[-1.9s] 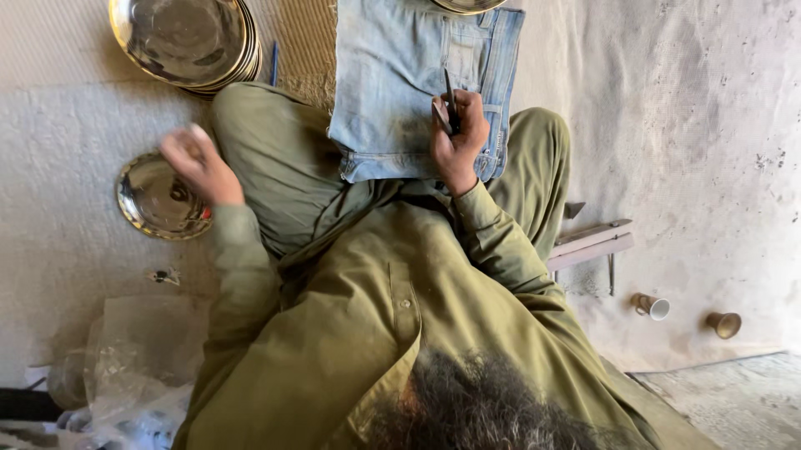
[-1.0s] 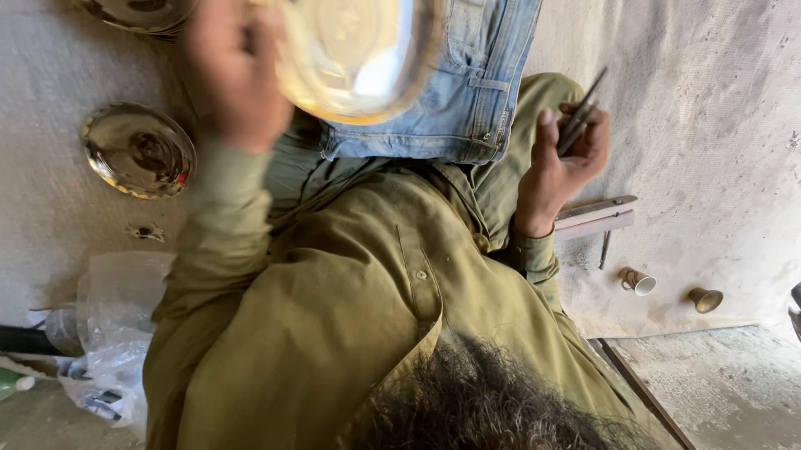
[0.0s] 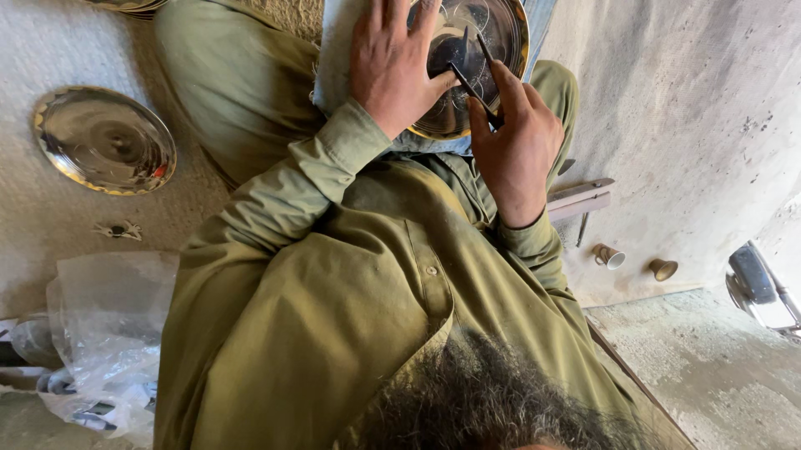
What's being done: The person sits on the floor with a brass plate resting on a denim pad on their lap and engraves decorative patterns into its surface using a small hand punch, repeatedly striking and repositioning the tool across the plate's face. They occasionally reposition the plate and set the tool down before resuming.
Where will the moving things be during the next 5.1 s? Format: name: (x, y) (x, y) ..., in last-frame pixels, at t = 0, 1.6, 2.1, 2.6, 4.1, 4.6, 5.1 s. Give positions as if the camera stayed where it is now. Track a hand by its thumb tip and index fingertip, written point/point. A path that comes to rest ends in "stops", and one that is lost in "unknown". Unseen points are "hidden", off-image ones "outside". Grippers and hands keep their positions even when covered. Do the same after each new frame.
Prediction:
metal divider engraving tool: (481, 87) (496, 45) (490, 47) (490, 56) (566, 85) (567, 83) (606, 79)
shiny brass-rimmed plate: (453, 63) hidden hidden (464, 49) hidden outside outside
right hand: (470, 102)/(495, 59) (486, 68)/(501, 27) (476, 70)/(499, 35) (473, 71)/(496, 39) (561, 93)/(575, 76) (566, 89)/(573, 74) (597, 95)/(618, 72)

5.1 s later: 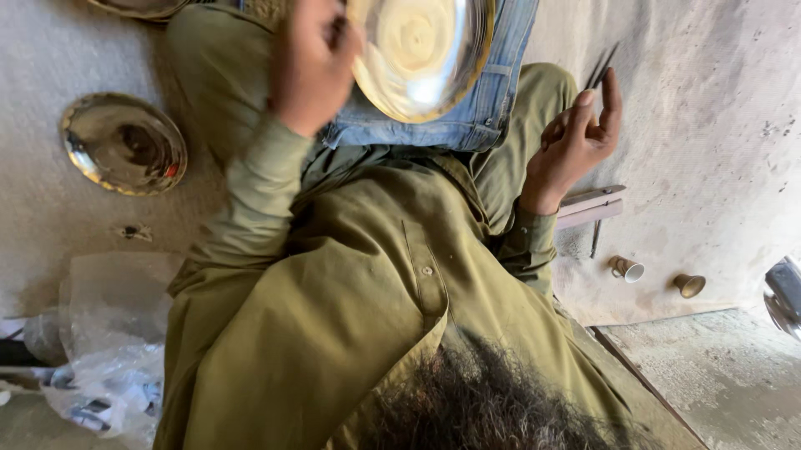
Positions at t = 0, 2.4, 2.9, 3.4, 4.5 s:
metal divider engraving tool: (596, 80) (583, 111) (573, 113) (466, 79) (446, 39)
shiny brass-rimmed plate: (418, 45) outside hidden hidden hidden
right hand: (587, 96)/(609, 72) (558, 112)/(606, 94) (546, 116)/(594, 90) (455, 100)/(475, 51) (450, 54)/(441, 12)

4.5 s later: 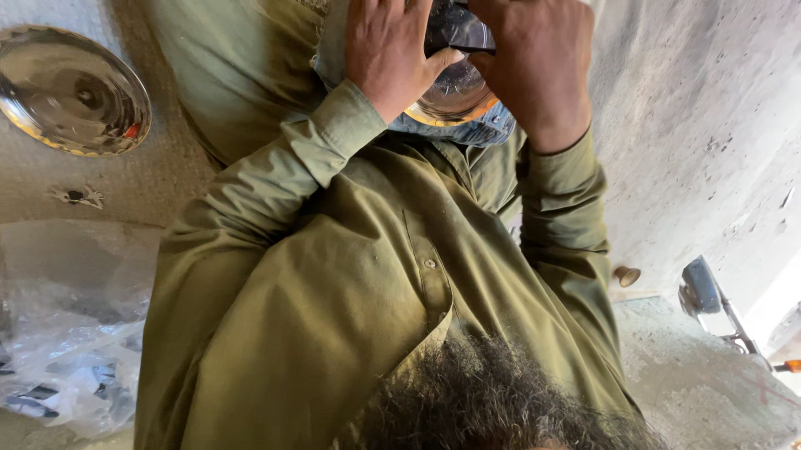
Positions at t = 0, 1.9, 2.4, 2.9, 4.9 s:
metal divider engraving tool: (473, 37) (482, 47) (482, 54) (480, 58) (582, 103)
right hand: (472, 52)/(474, 9) (469, 66)/(495, 38) (465, 66)/(496, 53) (463, 72)/(495, 63) (579, 115)/(591, 94)

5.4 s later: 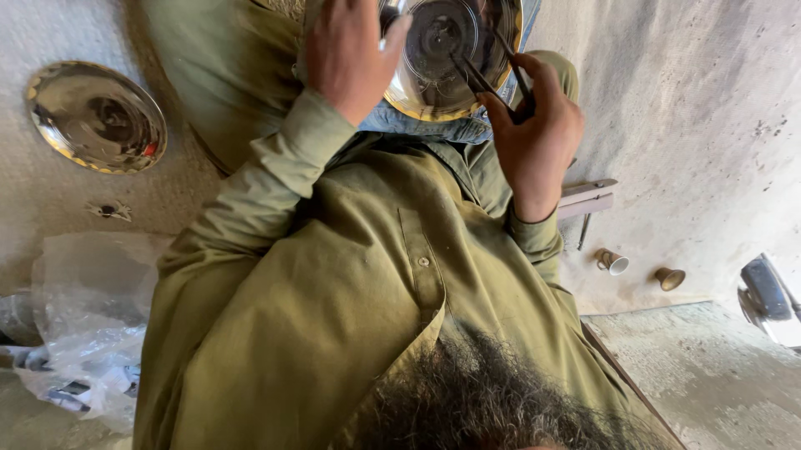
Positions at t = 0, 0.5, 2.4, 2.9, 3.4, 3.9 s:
metal divider engraving tool: (503, 85) (462, 60) (438, 26) (464, 40) (461, 45) (454, 52)
shiny brass-rimmed plate: (444, 45) (449, 51) hidden hidden (435, 52) (429, 55)
left hand: (405, 19)/outside (447, 55)/outside unknown
right hand: (481, 99)/(517, 59) (456, 82)/(483, 30) (461, 26)/(442, 6) (457, 64)/(470, 24) (452, 64)/(477, 44) (444, 67)/(464, 41)

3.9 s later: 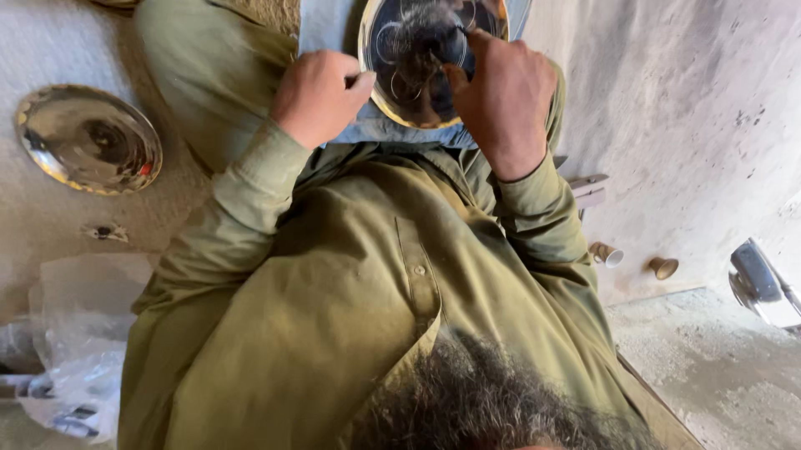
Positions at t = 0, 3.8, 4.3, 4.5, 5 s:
metal divider engraving tool: (458, 53) (462, 79) stops
right hand: (449, 68)/(467, 42) (454, 98)/(474, 50) stops

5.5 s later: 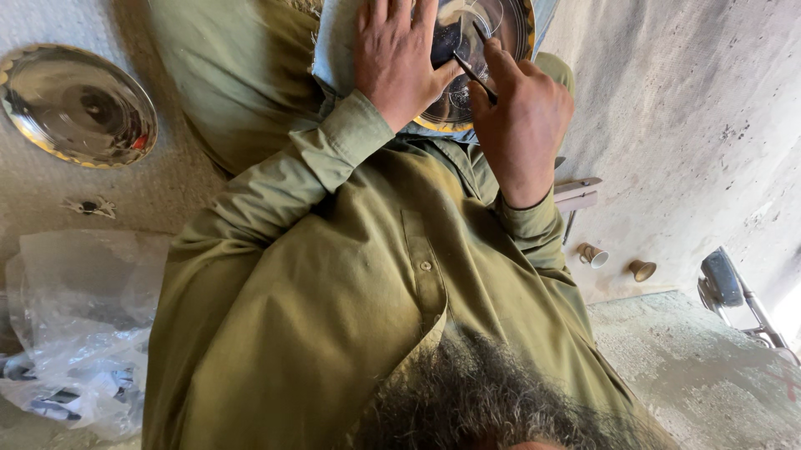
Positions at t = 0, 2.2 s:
left hand: (465, 60)/outside (400, 19)/(380, 24)

